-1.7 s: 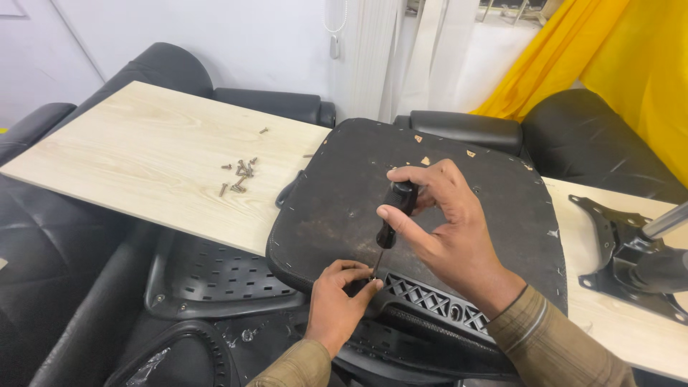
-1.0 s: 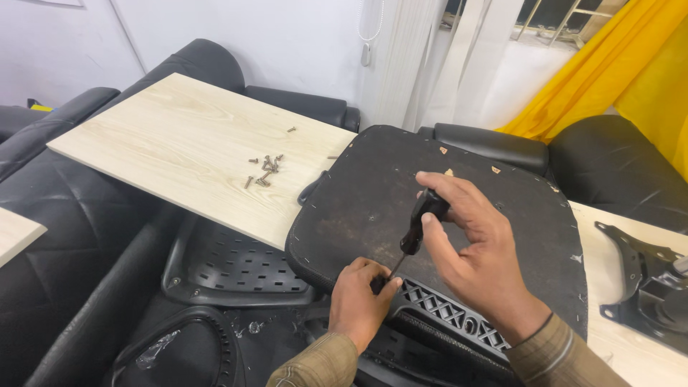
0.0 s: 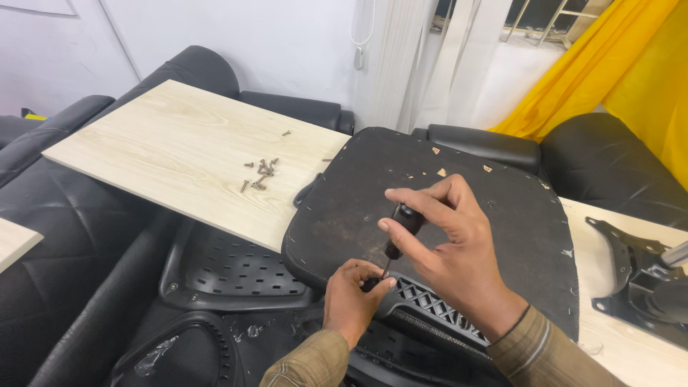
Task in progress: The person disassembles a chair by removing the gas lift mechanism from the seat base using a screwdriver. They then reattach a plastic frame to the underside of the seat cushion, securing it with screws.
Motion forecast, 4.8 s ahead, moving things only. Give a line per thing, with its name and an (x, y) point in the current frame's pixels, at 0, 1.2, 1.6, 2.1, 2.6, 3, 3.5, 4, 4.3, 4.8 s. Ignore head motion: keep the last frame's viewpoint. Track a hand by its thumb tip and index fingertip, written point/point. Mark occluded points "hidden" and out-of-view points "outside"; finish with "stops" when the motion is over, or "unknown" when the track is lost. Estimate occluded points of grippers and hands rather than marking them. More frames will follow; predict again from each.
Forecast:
small glossy black screwdriver: (397, 239) (407, 238) (400, 238) (411, 244) (404, 243) (400, 243) (402, 248) (403, 244) stops
right hand: (388, 225)/(388, 191) (417, 231)/(408, 193) (403, 229)/(398, 197) (402, 222)/(405, 191) (407, 235)/(402, 199) (414, 241)/(400, 206) (394, 240)/(395, 205) (399, 224)/(398, 196) (398, 224)/(400, 191) (416, 232)/(405, 202)

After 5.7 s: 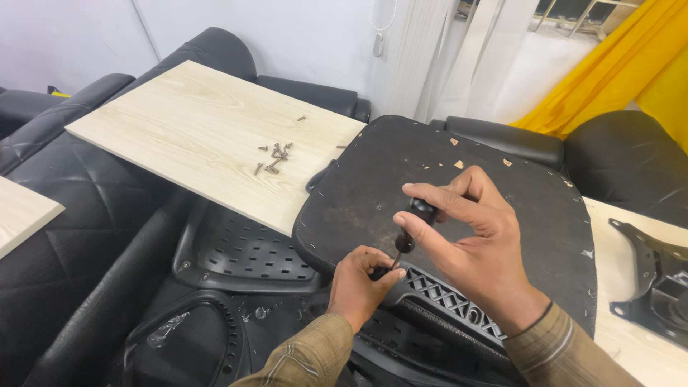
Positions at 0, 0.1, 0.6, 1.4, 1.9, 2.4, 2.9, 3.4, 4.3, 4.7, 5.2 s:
right hand: (403, 221)/(405, 184) (412, 220)/(406, 189) (415, 224)/(408, 192) (403, 223)/(403, 192) (415, 207)/(414, 179) (428, 223)/(417, 191) (417, 215)/(424, 183) (419, 208)/(423, 182) (427, 219)/(417, 187) (429, 217)/(419, 183) (414, 215)/(415, 182)

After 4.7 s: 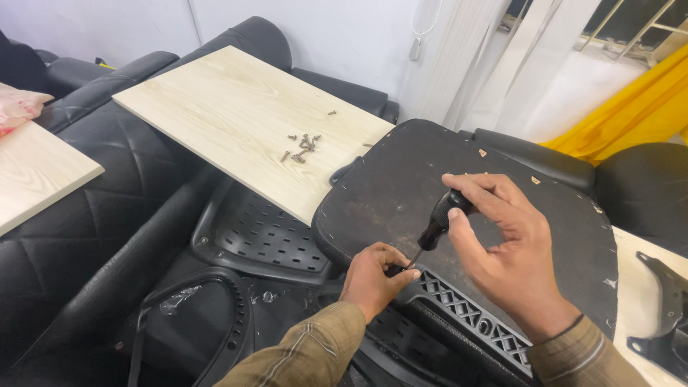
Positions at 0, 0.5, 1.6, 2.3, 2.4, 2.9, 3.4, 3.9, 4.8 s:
left hand: (418, 277)/(409, 270) (419, 277)/(409, 271) (419, 277)/(409, 271) (421, 278)/(410, 270) (421, 278)/(411, 270) (421, 276)/(411, 270) (420, 277)/(410, 268) (416, 274)/(407, 264) (414, 294)/(405, 250)
right hand: (453, 219)/(448, 184) (438, 216)/(443, 183) (437, 215)/(442, 186) (459, 215)/(455, 185) (453, 211)/(453, 180) (452, 211)/(459, 180) (458, 219)/(447, 186) (443, 218)/(443, 187) (455, 215)/(461, 186)

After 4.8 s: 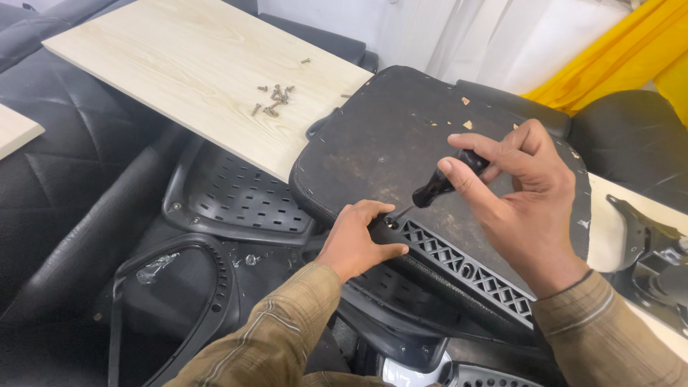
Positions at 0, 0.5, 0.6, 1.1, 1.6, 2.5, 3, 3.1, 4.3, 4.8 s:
small glossy black screwdriver: (436, 187) (430, 180) (441, 171) (393, 167) (371, 151) (615, 309) (630, 360) (632, 363) (619, 348) (613, 344)
black plastic lattice armrest frame: (457, 268) (454, 268) (453, 271) (404, 247) (404, 247) (453, 279) (447, 280) (447, 282) (446, 270) (443, 268)
metal screw: (256, 110) (256, 110) (256, 110) (256, 110) (258, 100) (380, 139) (520, 241) (521, 245) hidden hidden
left hand: (402, 253)/(391, 210) (404, 251)/(387, 208) (400, 243)/(381, 203) (280, 129)/(271, 121) (257, 114)/(254, 110) (370, 156)/(363, 151) (503, 257)/(510, 245) (503, 258)/(511, 247) (569, 333)/(574, 328) (566, 329)/(567, 325)
right hand: (447, 168)/(454, 136) (431, 185)/(454, 126) (444, 175)/(488, 130) (415, 170)/(398, 181) (364, 160)/(360, 162) (551, 309)/(576, 320) (564, 366)/(592, 342) (564, 367)/(586, 347) (562, 360)/(589, 334) (559, 357)/(589, 335)

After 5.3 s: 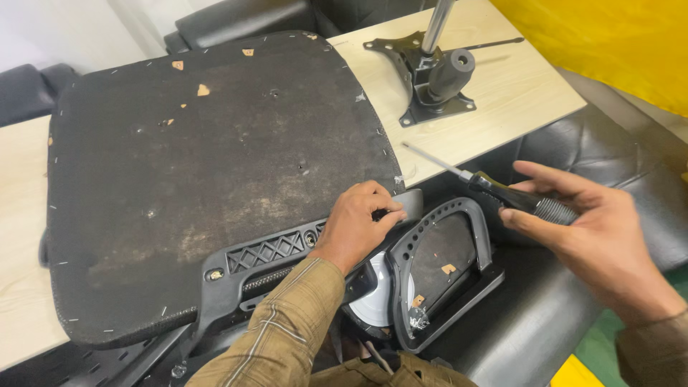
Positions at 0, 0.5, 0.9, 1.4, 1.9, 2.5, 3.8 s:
small glossy black screwdriver: (486, 185) (468, 188) (456, 188) (458, 178) (431, 177) (432, 169) (423, 174)
left hand: (401, 217)/(397, 210) (396, 212)/(388, 197) (396, 215)/(393, 201) (395, 216)/(393, 204) (398, 218)/(393, 209) stops
right hand: (510, 219)/(518, 171) (486, 191)/(512, 156) (469, 189)/(490, 153) (464, 177)/(487, 138) (429, 174)/(440, 122) (445, 158)/(435, 88) (427, 156)/(426, 108)

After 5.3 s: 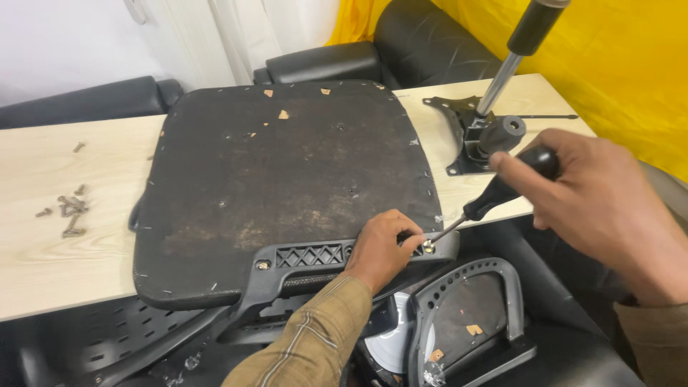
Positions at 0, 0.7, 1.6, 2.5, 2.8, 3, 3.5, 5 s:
small glossy black screwdriver: (490, 199) (302, 181) (306, 177) stops
large matte black screwdriver: (135, 213) (135, 195) (176, 191) (510, 206) (521, 205) (522, 204) (515, 198) (494, 191)
left hand: (423, 240)/(421, 237) (142, 205)/(135, 208) (218, 211)/(239, 220) (432, 258)/(427, 244) (439, 254)/(431, 247) stops
right hand: (506, 168)/(534, 189) (316, 207)/(342, 198) (334, 220)/(324, 176) (502, 216)/(524, 184) (504, 219)/(523, 186) (497, 224)/(516, 186) (487, 218)/(542, 152) (504, 198)/(486, 165)

